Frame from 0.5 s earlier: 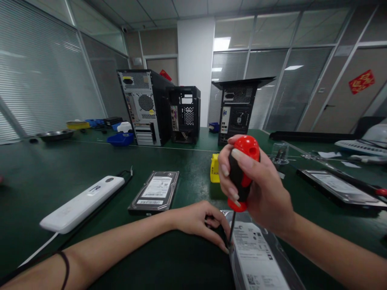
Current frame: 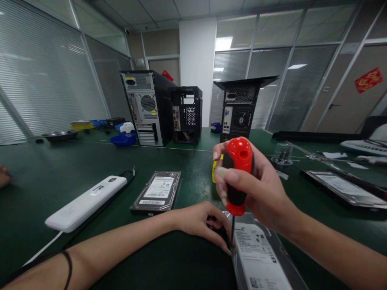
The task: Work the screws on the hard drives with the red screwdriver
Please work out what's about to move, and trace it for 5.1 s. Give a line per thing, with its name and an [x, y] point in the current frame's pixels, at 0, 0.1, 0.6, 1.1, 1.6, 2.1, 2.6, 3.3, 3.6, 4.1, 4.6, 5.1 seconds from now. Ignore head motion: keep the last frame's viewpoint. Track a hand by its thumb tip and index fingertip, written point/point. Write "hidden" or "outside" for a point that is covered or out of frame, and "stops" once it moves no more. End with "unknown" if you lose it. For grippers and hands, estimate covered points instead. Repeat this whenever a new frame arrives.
red and black screwdriver: [237, 187] [242, 187] [242, 183] [244, 184] [245, 183] [248, 185] [248, 186] [244, 186] [244, 183] [254, 185] [257, 186] [247, 187]
left hand: [229, 256]/[233, 245] [229, 256]/[233, 246] [229, 258]/[232, 247] [230, 260]/[232, 248] [231, 260]/[234, 247] [230, 263]/[234, 247] [231, 258]/[232, 247] [229, 256]/[232, 247] [230, 261]/[233, 248] [232, 253]/[233, 247] [231, 261]/[234, 246] [229, 268]/[233, 247]
right hand: [222, 171]/[223, 154] [220, 175]/[227, 152] [250, 142]/[229, 148] [239, 152]/[236, 153] [243, 146]/[234, 154] [252, 144]/[241, 160] [264, 140]/[237, 155] [255, 143]/[234, 153] [252, 142]/[231, 144] [247, 151]/[242, 152] [245, 149]/[244, 153] [229, 162]/[227, 160]

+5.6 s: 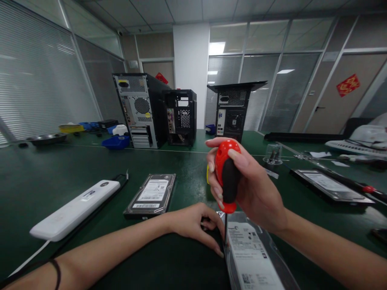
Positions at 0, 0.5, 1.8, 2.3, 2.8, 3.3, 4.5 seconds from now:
red and black screwdriver: [229, 185] [236, 186] [233, 185] [237, 187] [237, 185] [240, 187] [238, 181]
right hand: [232, 151]/[211, 147] [241, 145]/[215, 147] [244, 141]/[220, 154] [249, 139]/[222, 148] [241, 146]/[229, 146] [229, 154]/[227, 148] [254, 132]/[233, 145]

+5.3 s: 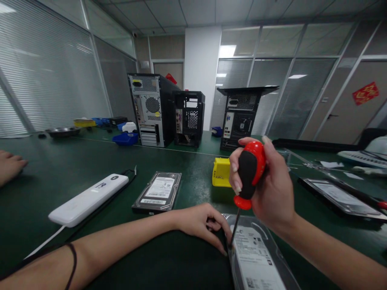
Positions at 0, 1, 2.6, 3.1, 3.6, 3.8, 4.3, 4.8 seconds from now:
red and black screwdriver: [248, 182] [251, 185] [269, 187] [270, 177] [302, 222] [297, 235] [292, 237] [293, 209]
left hand: [227, 259]/[231, 249] [229, 272]/[240, 230] unknown
right hand: [263, 139]/[240, 149] [268, 145]/[238, 154] [266, 169]/[261, 159] [275, 151]/[271, 153] [274, 192]/[273, 194] [272, 212]/[267, 203] [269, 218]/[266, 201] [285, 198]/[276, 170]

